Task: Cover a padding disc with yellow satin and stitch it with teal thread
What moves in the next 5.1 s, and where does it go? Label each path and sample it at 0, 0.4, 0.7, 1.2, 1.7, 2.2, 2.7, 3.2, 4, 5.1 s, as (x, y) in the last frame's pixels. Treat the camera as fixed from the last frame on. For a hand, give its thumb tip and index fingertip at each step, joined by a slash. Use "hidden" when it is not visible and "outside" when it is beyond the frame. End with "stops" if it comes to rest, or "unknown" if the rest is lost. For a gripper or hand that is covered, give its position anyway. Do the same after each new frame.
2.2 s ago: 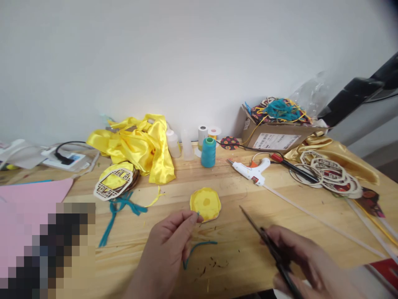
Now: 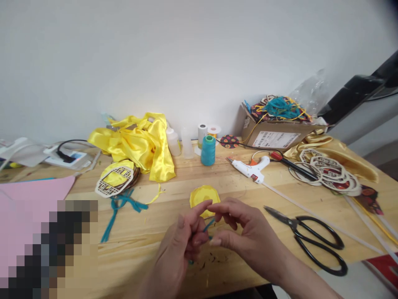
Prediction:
short teal cord: (206, 228) (209, 238) (209, 237) (184, 250) (183, 250) (196, 238) (199, 235) (198, 240) (210, 219) (220, 200)
left hand: (185, 206)/(211, 203) (208, 221)/(221, 217) (215, 228)/(222, 243) (190, 209)/(191, 219) (192, 210)/(195, 218) (204, 213)/(208, 218) (203, 212)/(211, 219) (204, 212)/(214, 212) (211, 219)/(214, 239) (205, 224)/(212, 246)
right hand: (208, 235)/(206, 215) (217, 221)/(220, 236) (212, 219)/(216, 234) (221, 216)/(220, 224) (218, 216)/(218, 225) (210, 235)/(209, 245) (210, 234)/(208, 244) (222, 217)/(216, 218) (211, 211)/(210, 225) (234, 203)/(241, 214)

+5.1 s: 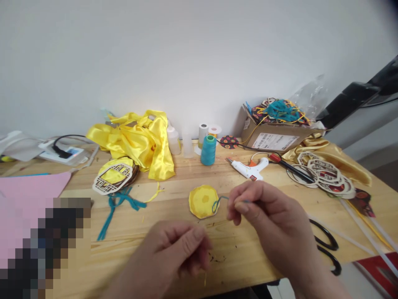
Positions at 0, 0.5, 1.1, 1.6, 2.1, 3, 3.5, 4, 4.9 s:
large black scissors: (322, 239) (322, 239) (322, 239) (322, 239) (322, 239) (322, 239) (294, 229) (274, 243) (242, 241)
short teal cord: (221, 199) (210, 233) (200, 244) (202, 242) (191, 246) (187, 251) (184, 260) (188, 262) (191, 257)
left hand: (206, 223)/(212, 245) (213, 212)/(218, 222) (209, 203)/(211, 209) (208, 203)/(213, 216) (198, 199)/(202, 208) (190, 210)/(197, 217) (195, 208)/(200, 213) (198, 213)/(204, 219) (202, 219)/(209, 219)
right hand: (235, 202)/(242, 214) outside (233, 239)/(222, 239) (210, 201)/(207, 214) (219, 158)/(215, 165) (267, 47)/(257, 54) (303, 232)/(295, 222) (270, 256)/(261, 239) (248, 268)/(251, 266)

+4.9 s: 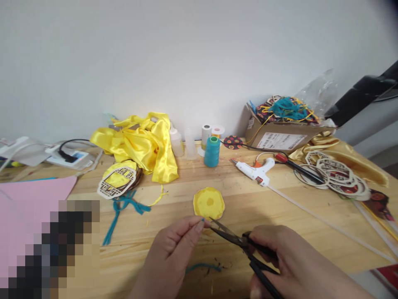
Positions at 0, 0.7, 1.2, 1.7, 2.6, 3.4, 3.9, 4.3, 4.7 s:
large black scissors: (250, 248) (242, 245) (267, 269) (298, 231) (305, 235) stops
short teal cord: (198, 266) (205, 266) (191, 270) (189, 266) (214, 265) (190, 277) (188, 279) (189, 278) (198, 257)
left hand: (208, 225)/(215, 225) (216, 228)/(228, 228) (201, 214)/(207, 217) (175, 200)/(206, 202) (215, 233)/(220, 242) (199, 221)/(201, 228) (197, 220)/(198, 230) (198, 220)/(203, 228) (208, 218)/(213, 220)
right hand: (258, 277)/(261, 275) (239, 285)/(246, 276) (281, 289)/(279, 287) (294, 231)/(295, 231) (213, 230)/(219, 241) (224, 205)/(221, 208) (214, 215)/(213, 219) (219, 202)/(219, 208) (216, 225)/(213, 234)

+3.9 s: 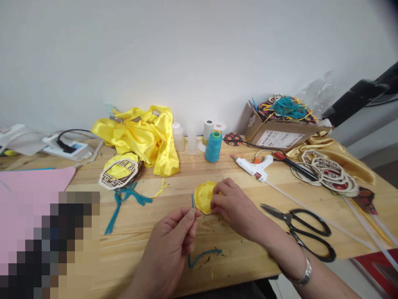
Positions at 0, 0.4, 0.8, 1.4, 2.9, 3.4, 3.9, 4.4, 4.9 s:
short teal cord: (192, 262) (193, 261) (201, 243) (202, 228) (240, 187) (227, 203) (211, 231) (205, 252) (209, 228)
left hand: (200, 210)/(201, 219) (201, 209)/(205, 217) (210, 207)/(215, 210) (209, 203)/(216, 201) (203, 200)/(208, 185) (226, 221)/(241, 241) (212, 204)/(217, 208) (208, 203)/(212, 210) (214, 212)/(219, 231)
right hand: (215, 207)/(214, 211) (220, 195)/(220, 199) (218, 214)/(215, 223) (219, 224)/(210, 226) (274, 178)/(278, 188) (242, 225)/(242, 235) unknown

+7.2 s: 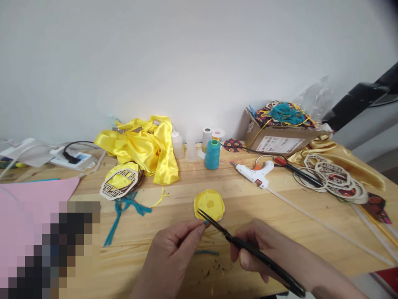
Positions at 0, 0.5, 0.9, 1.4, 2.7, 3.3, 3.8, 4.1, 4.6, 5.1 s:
large black scissors: (244, 244) (253, 248) (298, 227) (304, 226) stops
short teal cord: (203, 252) (195, 253) (192, 254) (207, 233) (185, 261) (185, 255) (198, 240) (206, 240) stops
left hand: (207, 225)/(214, 221) (200, 217)/(205, 216) (180, 202)/(200, 208) (182, 208)/(207, 206) (184, 216)/(188, 224) (185, 209)/(194, 215) (204, 194)/(206, 191) (211, 194)/(216, 195) (212, 200)/(218, 208) (212, 201)/(215, 202)
right hand: (232, 258)/(235, 264) (254, 272)/(264, 278) (304, 237)/(306, 236) (204, 250)/(201, 237) (209, 205)/(209, 210) (210, 195)/(209, 201) (211, 198)/(213, 210) (216, 198)/(216, 209) (218, 195)/(218, 204) (220, 189)/(214, 194)

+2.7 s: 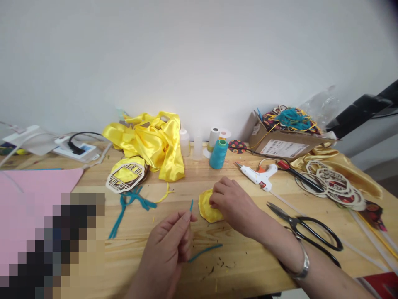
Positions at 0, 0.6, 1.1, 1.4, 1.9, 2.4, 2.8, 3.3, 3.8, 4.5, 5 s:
short teal cord: (194, 257) (194, 250) (208, 236) (217, 236) (218, 237) (216, 236) (219, 237) (220, 237) (234, 202) (228, 224) (225, 213)
left hand: (194, 213)/(196, 221) (195, 206)/(202, 212) (215, 192)/(215, 189) (222, 192)/(224, 194) (222, 198)/(227, 207) (222, 199)/(223, 201) (223, 199)/(226, 201) (226, 203)/(234, 204) (225, 214)/(228, 227) (230, 195)/(231, 204) (223, 176)/(222, 178)
right hand: (214, 203)/(214, 208) (217, 193)/(216, 200) (223, 195)/(222, 208) (227, 196)/(226, 207) (229, 194)/(227, 203) (231, 188)/(223, 193) (223, 194)/(217, 192) (229, 187)/(230, 191) (241, 181)/(243, 183) (238, 240)/(235, 252) (232, 244)/(229, 253)

